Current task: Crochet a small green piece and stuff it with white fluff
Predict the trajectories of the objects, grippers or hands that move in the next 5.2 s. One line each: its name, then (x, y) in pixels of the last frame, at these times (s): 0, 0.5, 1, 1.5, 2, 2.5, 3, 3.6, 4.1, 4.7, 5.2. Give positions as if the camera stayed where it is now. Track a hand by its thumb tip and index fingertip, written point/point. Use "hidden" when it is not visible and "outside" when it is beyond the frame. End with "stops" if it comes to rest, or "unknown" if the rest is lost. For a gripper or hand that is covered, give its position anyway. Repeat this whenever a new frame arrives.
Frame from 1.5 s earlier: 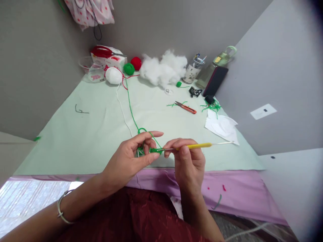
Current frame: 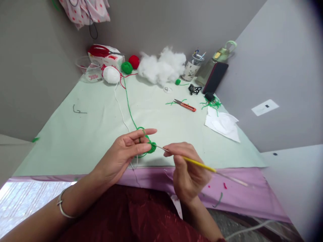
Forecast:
yellow-handled crochet hook: (199, 164) (194, 159) (192, 154) (192, 143) (196, 166) (199, 151) (192, 143) (183, 167) (189, 144) (197, 143) (238, 128)
small green crochet piece: (151, 147) (154, 147) (155, 150) (156, 150) (152, 146) (154, 150) (154, 154) (156, 149) (158, 149) (157, 148) (254, 139)
loose coil of green yarn: (141, 133) (141, 133) (141, 133) (141, 133) (141, 133) (141, 133) (141, 133) (141, 133) (141, 133) (141, 133) (121, 121)
left hand: (155, 144)/(157, 132) (160, 147)/(158, 125) (163, 152)/(162, 130) (158, 149)/(160, 132) (154, 147)/(157, 131) (156, 145)/(160, 130) (158, 152)/(164, 134) (159, 145)/(157, 126) (161, 146)/(157, 123) (160, 141)/(160, 126) outside
right hand: (175, 153)/(167, 149) (171, 151)/(164, 149) (174, 148)/(165, 147) (183, 142)/(174, 145) (169, 155)/(161, 151) (178, 146)/(170, 146) (183, 140)/(175, 145) (162, 152)/(155, 145) (171, 141)/(164, 141) (178, 142)/(169, 144) (246, 119)/(240, 127)

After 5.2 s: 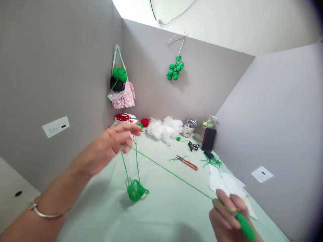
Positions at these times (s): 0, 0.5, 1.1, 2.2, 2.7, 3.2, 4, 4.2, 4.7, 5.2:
yellow-handled crochet hook: (230, 210) (197, 156) (167, 158) hidden hidden hidden (203, 180) (192, 173) (186, 165) (184, 167)
small green crochet piece: (245, 227) (195, 170) (163, 170) hidden hidden hidden (187, 188) (181, 185) (174, 172) (168, 169)
loose coil of green yarn: (136, 190) (114, 154) stops
left hand: (135, 133)/(142, 132) (123, 151)/(120, 148) (147, 152)/(138, 170) (147, 160)/(145, 168) unknown
right hand: (232, 202)/(232, 209) (195, 157)/(194, 163) (163, 160)/(160, 166) unknown

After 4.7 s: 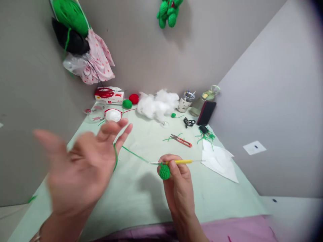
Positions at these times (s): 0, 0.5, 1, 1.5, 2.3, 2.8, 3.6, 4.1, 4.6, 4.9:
yellow-handled crochet hook: (181, 162) (177, 166) (175, 165) (184, 158) (177, 157) (176, 158) (174, 158) (170, 162) (165, 182) (174, 157)
small green crochet piece: (165, 172) (157, 167) (153, 163) (150, 161) (147, 160) (146, 161) (149, 161) (149, 161) (149, 167) (149, 164)
left hand: (54, 130)/(106, 163) (158, 163)/(156, 142) (153, 158)/(155, 146) (151, 157)/(153, 148) (147, 157)/(150, 147) (147, 157)/(148, 144) (150, 158)/(142, 133) (150, 158)/(140, 132) (149, 153)/(148, 140) (149, 155)/(146, 136)
right hand: (172, 159)/(166, 162) (159, 162)/(157, 159) (159, 156)/(154, 152) (173, 154)/(165, 156) (165, 154)/(158, 156) (162, 155)/(154, 157) (161, 156)/(155, 154) (154, 157)/(149, 154) (155, 164)/(148, 156) (160, 155)/(154, 154)

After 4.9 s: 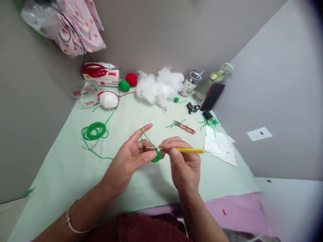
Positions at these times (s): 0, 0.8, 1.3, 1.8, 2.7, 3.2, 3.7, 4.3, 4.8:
yellow-handled crochet hook: (190, 151) (192, 155) (184, 186) (171, 188) (195, 166) (175, 191) (176, 178) (188, 146) (192, 145)
small green crochet piece: (156, 156) (150, 152) (148, 150) (148, 149) (149, 151) (157, 155) (150, 151) (159, 159) (154, 158)
left hand: (157, 148)/(150, 124) (153, 150)/(147, 124) (150, 150)/(149, 128) (152, 151)/(148, 127) (150, 150)/(150, 131) (158, 150)/(155, 130) (158, 149)/(149, 125) (158, 154)/(161, 136) (156, 158)/(158, 137)
right hand: (172, 147)/(165, 147) (172, 151)/(163, 152) (161, 163)/(152, 160) (156, 161)/(146, 157) (171, 158)/(160, 157) (163, 161)/(152, 157) (159, 157)/(150, 151) (173, 145)/(167, 147) (178, 147)/(169, 152)

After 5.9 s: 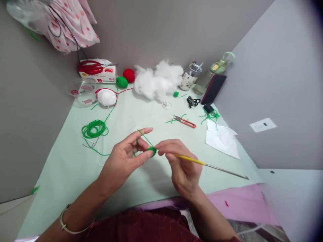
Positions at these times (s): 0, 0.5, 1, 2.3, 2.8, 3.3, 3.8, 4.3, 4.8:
yellow-handled crochet hook: (192, 160) (187, 137) (188, 170) (189, 136) (188, 136) (190, 136) (194, 137) stops
small green crochet piece: (152, 151) (150, 151) (148, 148) (150, 148) (150, 144) (151, 144) (152, 144) stops
left hand: (154, 149)/(153, 129) (151, 147)/(152, 131) (148, 145)/(150, 130) (150, 140)/(152, 132) (150, 137)/(149, 137) (150, 137)/(150, 138) (152, 137)/(151, 138) stops
right hand: (166, 154)/(155, 154) (174, 138)/(166, 144) (162, 155)/(151, 154) (174, 135)/(168, 136) (171, 135)/(164, 135) (174, 135)/(167, 136) (177, 136)/(170, 136) stops

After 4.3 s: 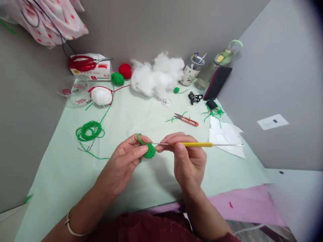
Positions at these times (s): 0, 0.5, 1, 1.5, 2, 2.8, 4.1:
yellow-handled crochet hook: (196, 145) (198, 146) (197, 178) (194, 183) (209, 166) (202, 166) (205, 156)
small green crochet piece: (150, 151) (151, 153) (151, 153) (154, 156) (150, 155) (150, 156) (152, 157)
left hand: (150, 144)/(149, 144) (151, 144)/(150, 145) (153, 147)/(152, 146) (156, 152)/(156, 144) (151, 149)/(150, 143) (151, 149)/(152, 146) (153, 151)/(153, 144)
right hand: (177, 142)/(168, 143) (177, 144)/(168, 144) (166, 158)/(157, 155) (166, 160)/(156, 156) (179, 152)/(168, 152) (171, 154)/(161, 154) (177, 146)/(166, 147)

